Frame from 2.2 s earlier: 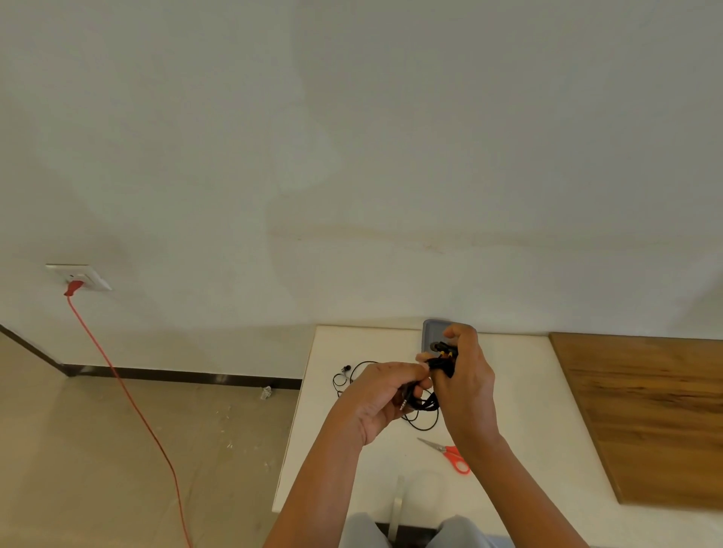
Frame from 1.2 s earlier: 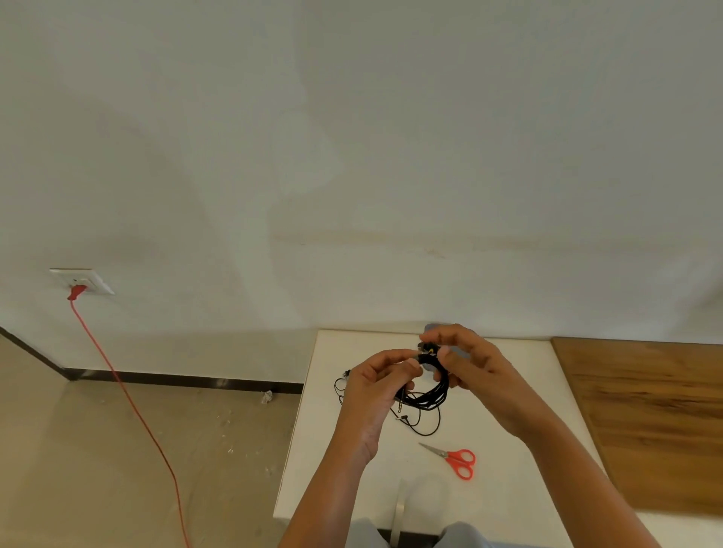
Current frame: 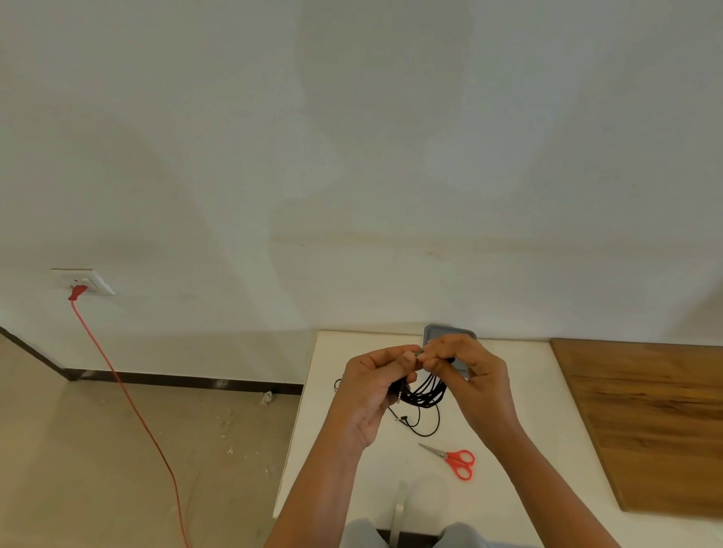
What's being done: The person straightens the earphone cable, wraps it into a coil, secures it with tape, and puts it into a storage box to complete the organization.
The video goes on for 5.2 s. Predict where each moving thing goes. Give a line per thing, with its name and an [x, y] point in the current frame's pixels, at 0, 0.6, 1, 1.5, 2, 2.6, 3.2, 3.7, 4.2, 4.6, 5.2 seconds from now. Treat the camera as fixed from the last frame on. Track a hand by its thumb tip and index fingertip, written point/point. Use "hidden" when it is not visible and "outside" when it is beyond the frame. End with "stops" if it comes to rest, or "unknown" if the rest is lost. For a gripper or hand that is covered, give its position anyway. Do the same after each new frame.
black earphones with taped coil: [423, 384] [412, 364] [417, 374] [413, 367] [410, 365] [414, 374] [415, 383] [413, 390] [408, 388] [404, 388] [390, 397]
left hand: [418, 356]/[424, 351] [412, 341]/[420, 338] [415, 343]/[421, 344] [420, 360]/[408, 340] [406, 349]/[408, 330] [401, 348]/[404, 337] [409, 365]/[386, 344] [404, 372]/[388, 348] [401, 369]/[386, 354] [398, 368]/[391, 366] [391, 381]/[385, 377]
right hand: [425, 362]/[420, 353] [435, 370]/[421, 366] [438, 347]/[429, 325] [425, 357]/[427, 344] [426, 355]/[425, 346] [435, 325]/[406, 357] [410, 350]/[406, 374] [409, 359]/[409, 375] [410, 360]/[404, 367] [409, 359]/[398, 359] [400, 364]/[394, 370]

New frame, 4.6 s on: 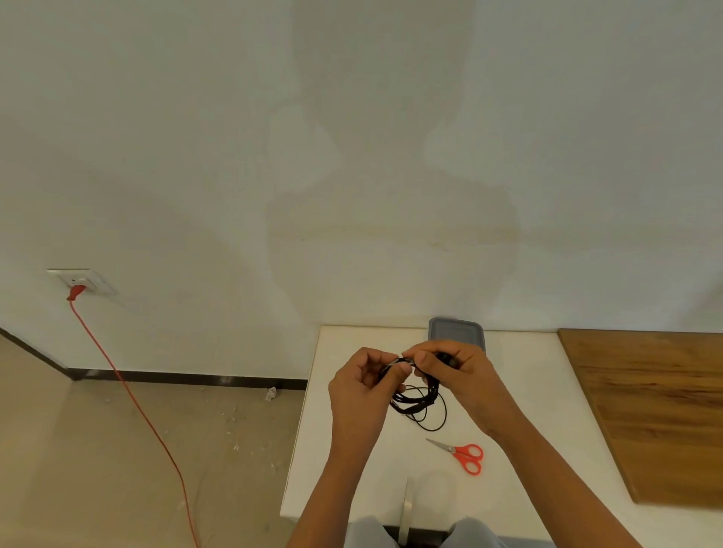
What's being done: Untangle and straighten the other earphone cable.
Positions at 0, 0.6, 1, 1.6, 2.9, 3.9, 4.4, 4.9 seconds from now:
black earphones with taped coil: [412, 386] [398, 396] [389, 411] [355, 446] [346, 451] stops
black earphones with silver splitter: [420, 421] [420, 421] [420, 421] [420, 421] [398, 366] hidden hidden hidden
roll of clear tape: [406, 511] [406, 511] [406, 511] [409, 513] [424, 473] stops
left hand: [405, 365]/[398, 363] [398, 378]/[391, 374] [390, 391]/[385, 386] [345, 432]/[340, 438] [385, 347]/[392, 357] [385, 320]/[400, 360] [420, 305]/[420, 360] [424, 296]/[441, 350]
right hand: [416, 356]/[405, 355] [407, 361]/[400, 367] [393, 383]/[392, 388] [400, 492]/[412, 483] [410, 342]/[408, 349] [502, 285]/[477, 278] [527, 276]/[498, 277] [446, 332]/[432, 301]

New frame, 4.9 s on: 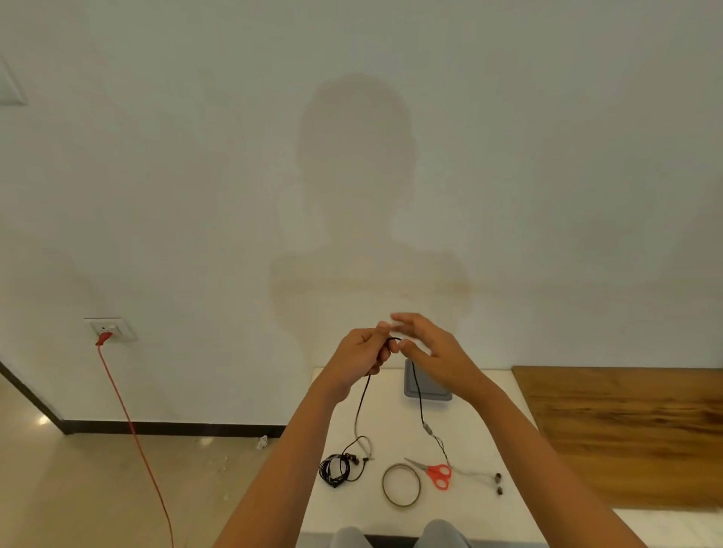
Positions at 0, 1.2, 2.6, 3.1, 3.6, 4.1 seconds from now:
black earphones with silver splitter: [399, 345] [420, 329] [367, 389] [375, 371] [370, 368] [363, 379]
left hand: [386, 319]/[398, 353] [340, 359]/[337, 385] [353, 326]/[364, 338] [372, 364]/[386, 382] [369, 347]/[383, 355] [364, 365]/[375, 375]
right hand: [400, 342]/[392, 324] [486, 316]/[473, 315] [375, 407]/[370, 425] [385, 347]/[384, 367] [373, 366]/[375, 394] [372, 368]/[374, 403]

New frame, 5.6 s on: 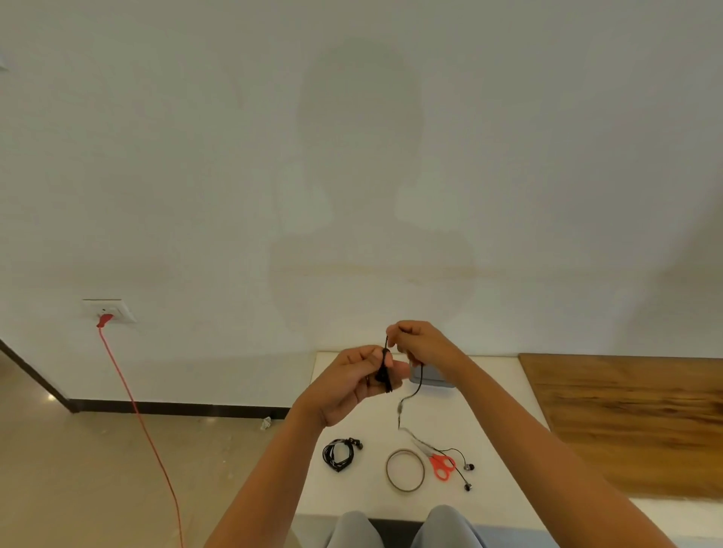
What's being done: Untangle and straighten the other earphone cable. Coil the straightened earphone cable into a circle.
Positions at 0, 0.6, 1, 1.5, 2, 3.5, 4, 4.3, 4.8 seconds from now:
black earphones with silver splitter: [386, 371] [377, 363] [389, 368] [377, 354] [382, 379] [388, 383] [377, 373] [371, 363] [380, 374]
left hand: [380, 349]/[392, 363] [378, 347]/[389, 361] [386, 351]/[401, 365] [370, 336]/[386, 341] [383, 363]/[396, 378] [382, 357]/[396, 377] [365, 347]/[379, 361] [355, 343]/[374, 350] [369, 354]/[383, 358]
right hand: [389, 330]/[387, 349] [385, 365]/[387, 394] [389, 321]/[391, 338] [389, 374]/[384, 404] [392, 344]/[391, 364] [392, 345]/[392, 351] [401, 371]/[391, 369] [398, 380]/[390, 372] [391, 384]/[386, 379]

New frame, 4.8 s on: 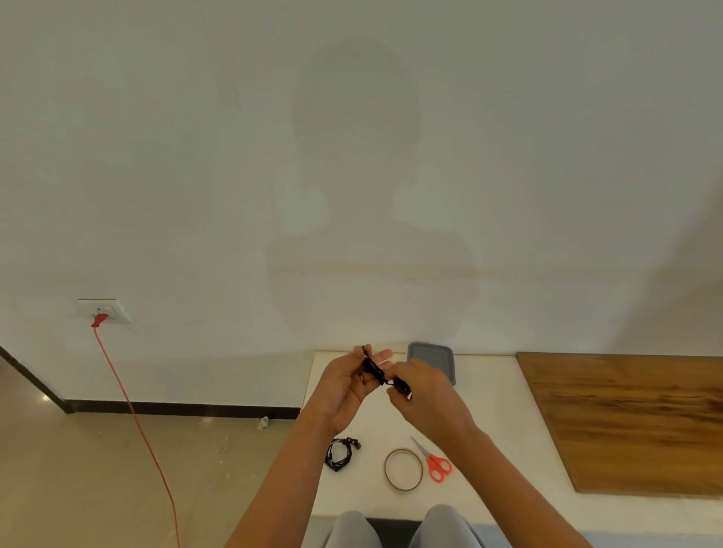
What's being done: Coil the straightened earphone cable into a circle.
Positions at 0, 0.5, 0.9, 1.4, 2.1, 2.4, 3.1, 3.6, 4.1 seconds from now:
black earphones with silver splitter: [378, 373] [387, 391] [388, 389] [387, 391] [383, 392] [383, 387] [385, 377] [389, 379] [380, 383]
left hand: [367, 353]/[381, 357] [371, 349]/[407, 382] [368, 351]/[403, 388] [378, 394]/[397, 394] [383, 384]/[385, 390] [366, 354]/[382, 380] [389, 371]/[391, 384] [373, 367]/[388, 376] [368, 364]/[376, 374]
right hand: [389, 383]/[384, 378] [383, 394]/[366, 368] [387, 381]/[377, 374] [382, 378]/[376, 378] [383, 378]/[377, 382] [383, 373]/[377, 376] [384, 358]/[381, 361] [390, 359]/[383, 366] [387, 364]/[381, 372]

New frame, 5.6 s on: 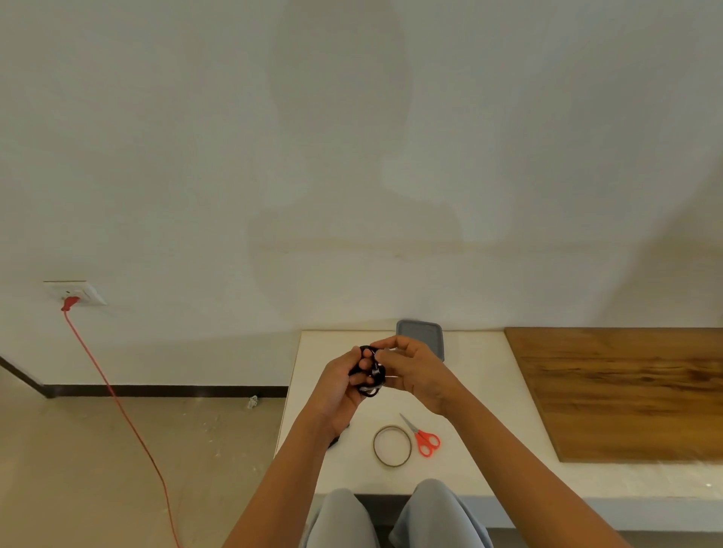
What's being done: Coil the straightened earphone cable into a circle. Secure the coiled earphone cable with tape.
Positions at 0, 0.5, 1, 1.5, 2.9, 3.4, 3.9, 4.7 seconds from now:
black earphones with silver splitter: [368, 371] [368, 381] [354, 402] [352, 409] [348, 355] [360, 355] [362, 367] [367, 357]
roll of clear tape: [392, 446] [392, 446] [392, 445] [384, 418] [381, 376] [396, 375] [395, 382] [402, 383]
left hand: [360, 348]/[377, 357] [355, 367]/[361, 373] [343, 393]/[348, 394] [347, 399]/[353, 401] [374, 332]/[367, 348] [392, 338]/[387, 343] [376, 340]/[389, 352] [392, 348]/[385, 358]
right hand: [373, 361]/[371, 350] [386, 376]/[382, 367] [404, 455]/[411, 448] [397, 417]/[403, 415] [388, 379]/[364, 368] [403, 387]/[382, 374] [400, 375]/[380, 388] [406, 383]/[384, 396]

